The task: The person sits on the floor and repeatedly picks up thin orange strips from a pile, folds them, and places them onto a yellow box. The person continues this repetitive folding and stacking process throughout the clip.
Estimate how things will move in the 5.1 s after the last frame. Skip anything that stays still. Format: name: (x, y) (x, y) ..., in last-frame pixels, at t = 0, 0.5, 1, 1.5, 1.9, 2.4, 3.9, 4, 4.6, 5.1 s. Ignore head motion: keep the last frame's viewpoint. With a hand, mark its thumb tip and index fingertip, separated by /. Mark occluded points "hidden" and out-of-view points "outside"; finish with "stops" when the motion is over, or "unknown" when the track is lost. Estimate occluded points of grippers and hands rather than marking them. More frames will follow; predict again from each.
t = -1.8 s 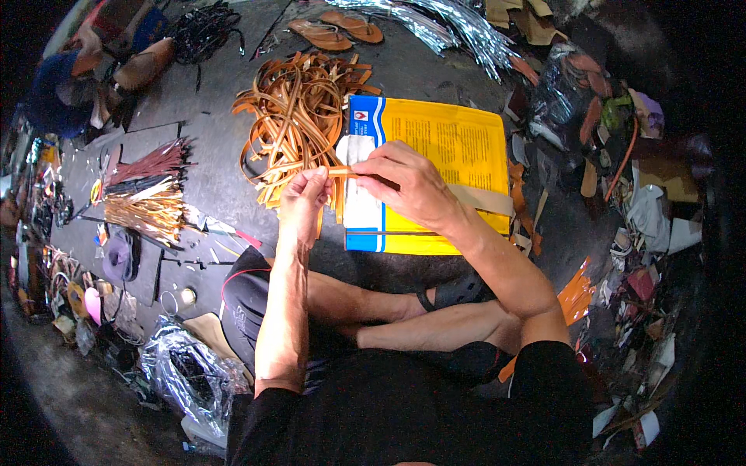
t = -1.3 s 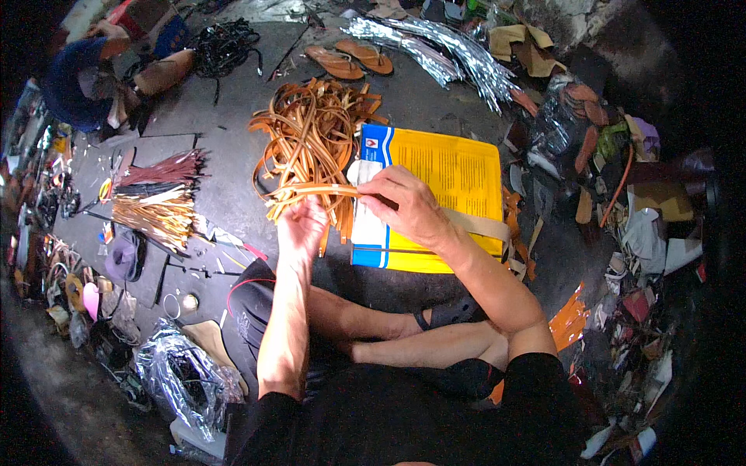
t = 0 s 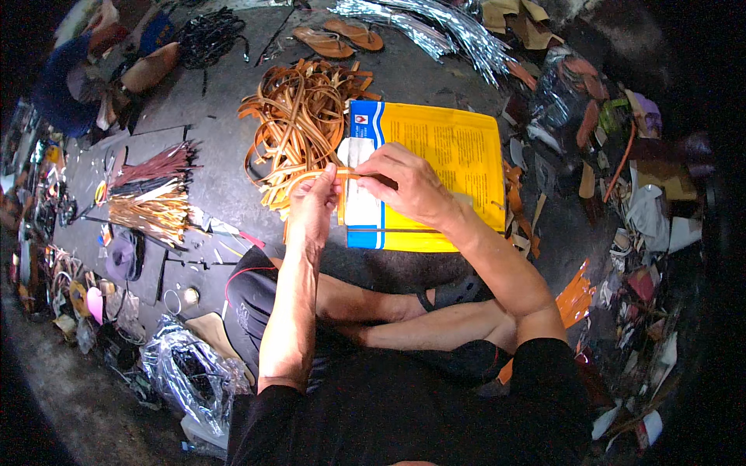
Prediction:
orange strip with tan backing: (312, 174) (311, 169) (300, 176) (289, 173) (281, 180) (240, 131) hidden hidden hidden hidden
orange strip with tan backing: hidden hidden hidden hidden hidden hidden (511, 260) (513, 260) (451, 221) (429, 191)
left hand: (328, 166)/(334, 176) (297, 159)/(319, 165) (328, 168)/(332, 178) (312, 167)/(315, 175) (292, 174)/(298, 178) (242, 93)/(248, 83) (475, 271)/(492, 224) (467, 266)/(485, 227) (325, 221)/(328, 224) (341, 176)/(341, 179)
right hand: (366, 183)/(365, 172) (363, 179)/(364, 171) (372, 181)/(374, 173) (363, 178)/(368, 173) (368, 184)/(359, 173) (470, 225)/(472, 209) (517, 275)/(522, 240) (517, 275)/(522, 241) (554, 230)/(551, 234) (446, 173)/(446, 161)

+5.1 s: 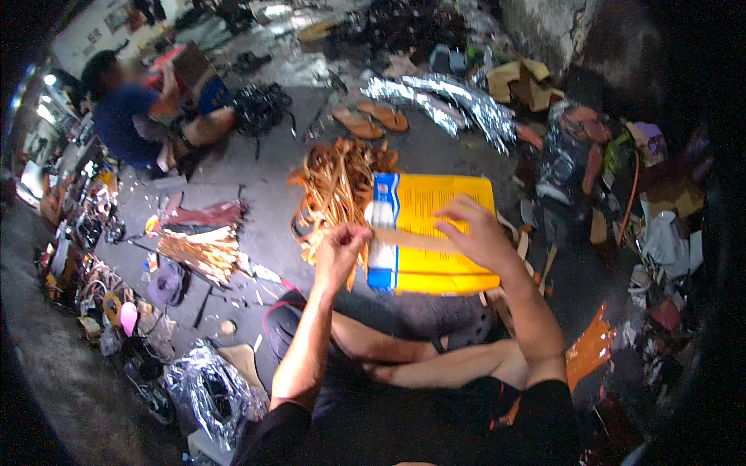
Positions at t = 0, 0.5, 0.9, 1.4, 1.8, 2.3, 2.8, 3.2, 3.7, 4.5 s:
orange strip with tan backing: (434, 243) (468, 245) (467, 244) (467, 247) (466, 248) (456, 244) (378, 234) (368, 229) (364, 232) (341, 229)
left hand: (366, 233)/(366, 236) (371, 230)/(368, 234) (370, 226)/(369, 232) (364, 231)/(368, 234) (351, 235)/(355, 236) (360, 226)/(365, 231) (350, 232)/(352, 237) (339, 224)/(355, 230) (348, 230)/(350, 239) (352, 226)/(355, 237)
right hand: (444, 227)/(445, 218) (387, 228)/(386, 222) (384, 240)/(384, 235) (382, 239)/(380, 229) (385, 240)/(384, 232) (381, 235)/(381, 227) (384, 239)/(385, 232) stops

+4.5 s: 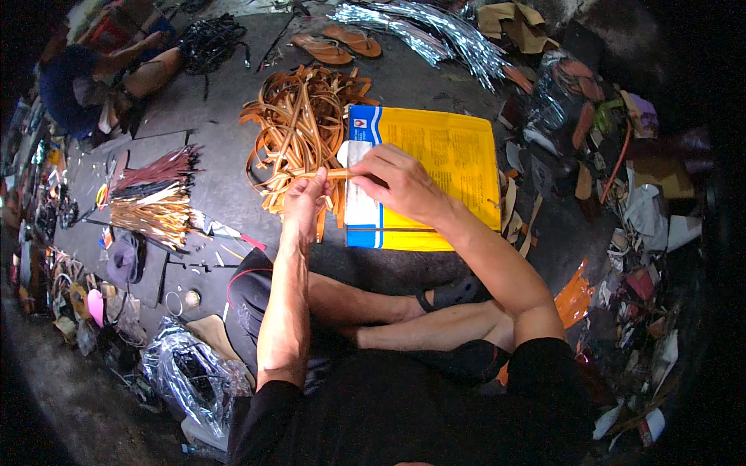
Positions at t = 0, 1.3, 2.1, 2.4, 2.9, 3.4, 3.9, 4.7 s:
orange strip with tan backing: (308, 175) (291, 180) (280, 175) (281, 176) (295, 159) hidden hidden hidden
orange strip with tan backing: hidden hidden hidden hidden hidden (535, 239) (560, 234) (455, 191)
left hand: (320, 169)/(324, 182) (328, 171)/(334, 181) (343, 170)/(346, 179) (347, 172)/(345, 179) (307, 165)/(303, 159) (261, 172)/(259, 158) (452, 222)/(451, 213) (340, 155)/(344, 149)
right hand: (363, 184)/(366, 177) (360, 181)/(364, 173) (367, 178)/(363, 172) (376, 193)/(371, 187) (369, 207)/(361, 177) (543, 232)/(539, 241) (568, 218)/(560, 209) (545, 225)/(547, 230)

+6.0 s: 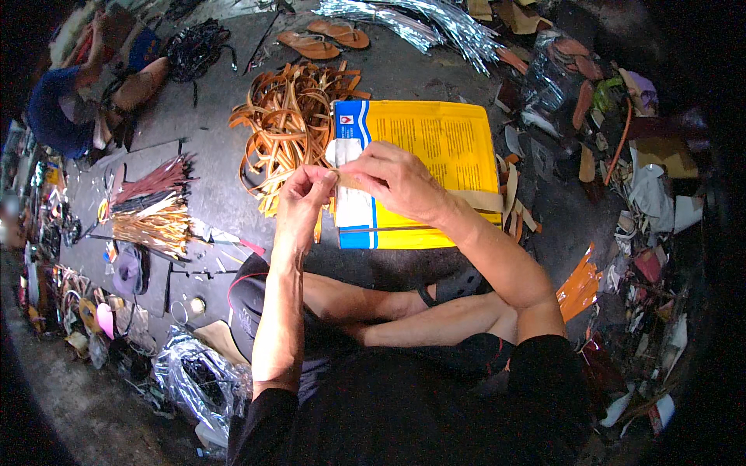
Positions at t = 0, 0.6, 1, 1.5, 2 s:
orange strip with tan backing: (469, 200) (464, 195) (460, 195) stops
left hand: (331, 173)/(332, 178) (329, 180)/(334, 180) (325, 176)/(333, 178) (288, 174)/(302, 177) (314, 174)/(318, 180)

